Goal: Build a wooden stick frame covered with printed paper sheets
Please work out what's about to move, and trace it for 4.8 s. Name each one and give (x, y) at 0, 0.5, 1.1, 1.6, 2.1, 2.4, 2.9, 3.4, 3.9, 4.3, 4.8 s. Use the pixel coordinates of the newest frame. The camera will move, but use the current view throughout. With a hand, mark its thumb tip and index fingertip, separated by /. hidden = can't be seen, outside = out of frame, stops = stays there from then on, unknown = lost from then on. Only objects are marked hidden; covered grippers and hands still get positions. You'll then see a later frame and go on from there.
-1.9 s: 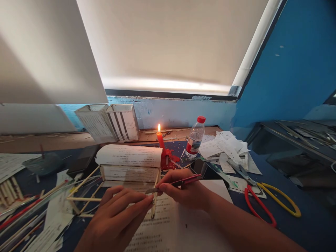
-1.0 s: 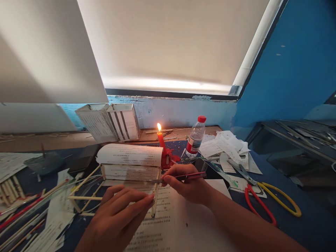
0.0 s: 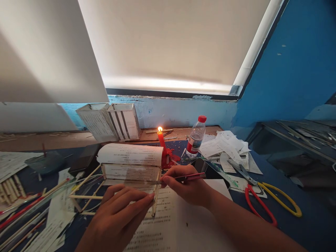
pink craft knife: (181, 178) (181, 178) (180, 181) (181, 186) (183, 181) (180, 184) (179, 184) (179, 180) (181, 173) (181, 175) (179, 189)
left hand: (144, 203)/(154, 199) (143, 203)/(154, 200) (147, 202)/(150, 203) (147, 201)/(149, 203) (146, 201)/(148, 203) (145, 202)/(154, 198) (144, 203)/(153, 199) (145, 201)/(155, 199) (144, 202)/(154, 199) (145, 201)/(155, 199) (147, 200)/(153, 202)
right hand: (163, 183)/(161, 188) (164, 183)/(161, 187) (164, 184)/(161, 187) (162, 190)/(159, 195) (167, 181)/(164, 184) (164, 188)/(161, 183) (167, 195)/(158, 185) (169, 187)/(161, 180) (170, 179)/(163, 175) (170, 180)/(163, 176) (166, 196)/(158, 191)

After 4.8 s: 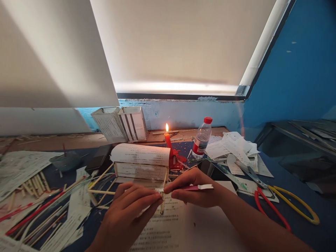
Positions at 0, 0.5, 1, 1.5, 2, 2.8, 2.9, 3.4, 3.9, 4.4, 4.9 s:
pink craft knife: (186, 188) (189, 191) (189, 189) (189, 185) (189, 176) (189, 184) (189, 176) (188, 175) (190, 169) (190, 174) (190, 179)
left hand: (156, 198)/(161, 200) (155, 199)/(157, 201) (155, 198)/(156, 201) stops
right hand: (174, 195)/(166, 189) (176, 196)/(168, 192) (176, 194)/(168, 191) (178, 197)/(168, 189) (178, 189)/(168, 182) (178, 189)/(168, 184) (178, 187)/(169, 182) (179, 186)/(170, 181) (179, 179)/(172, 175) (177, 183)/(169, 180) (178, 191)/(169, 187)

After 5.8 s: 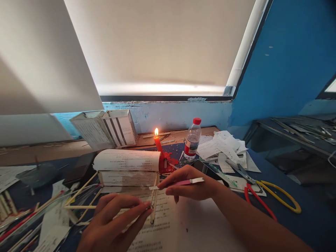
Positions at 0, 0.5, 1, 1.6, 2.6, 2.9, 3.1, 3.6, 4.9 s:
pink craft knife: (177, 184) (177, 183) (178, 182) (179, 179) (177, 191) (178, 179) (177, 187) (178, 178) (185, 188)
wooden stick frame with printed paper attached: (120, 187) (119, 188) (120, 188) (119, 188) (118, 188) (119, 187) (118, 188) (119, 187) (114, 207)
left hand: (142, 212)/(148, 206) (139, 209)/(151, 204) (138, 210)/(150, 206) (139, 210)/(150, 206) (142, 208)/(146, 211) (142, 209)/(146, 211) (142, 209)/(147, 212) (142, 209)/(147, 211) (133, 232)/(136, 230)
right hand: (167, 196)/(158, 187) (167, 189)/(159, 185) (166, 189)/(158, 185) (167, 191)/(158, 186) (166, 195)/(156, 190) (166, 192)/(157, 188) (166, 193)/(156, 188) (168, 186)/(159, 182) (182, 195)/(159, 190)

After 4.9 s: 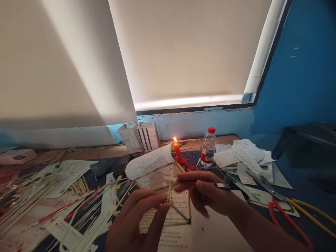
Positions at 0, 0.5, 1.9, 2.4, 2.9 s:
pink craft knife: (198, 183) (197, 181) (179, 178) (181, 179) (176, 175)
left hand: (163, 204)/(165, 203) (160, 201)/(163, 198) (155, 182)/(154, 185) (151, 189)/(154, 190) (150, 191)/(153, 192)
right hand: (195, 187)/(179, 181) (195, 184)/(187, 179) (188, 187)/(176, 177) (187, 191)/(175, 177) (189, 192)/(176, 178)

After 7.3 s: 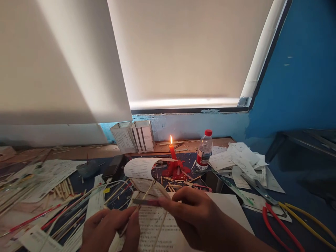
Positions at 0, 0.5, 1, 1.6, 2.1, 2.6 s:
pink craft knife: (158, 204) (189, 173) (190, 181) stops
wooden stick frame with printed paper attached: hidden (152, 201) (150, 212) (155, 209) (151, 208) (148, 207)
right hand: (179, 208)/(161, 196) (197, 178)/(189, 174) (193, 192)/(190, 180) (172, 230)/(169, 226) (181, 201)/(167, 199) (182, 196)/(171, 200)

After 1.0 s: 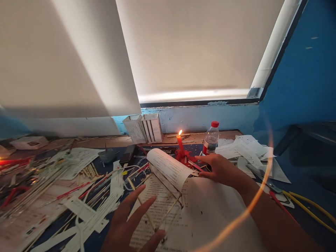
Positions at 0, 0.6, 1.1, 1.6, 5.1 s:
left hand: (155, 225)/(153, 199) (155, 223)/(138, 177) (127, 181)/(127, 168) (134, 173)/(136, 170) unknown
right hand: (199, 177)/(196, 167) (180, 204)/(178, 201) (188, 183)/(175, 180) (189, 179)/(179, 181) unknown

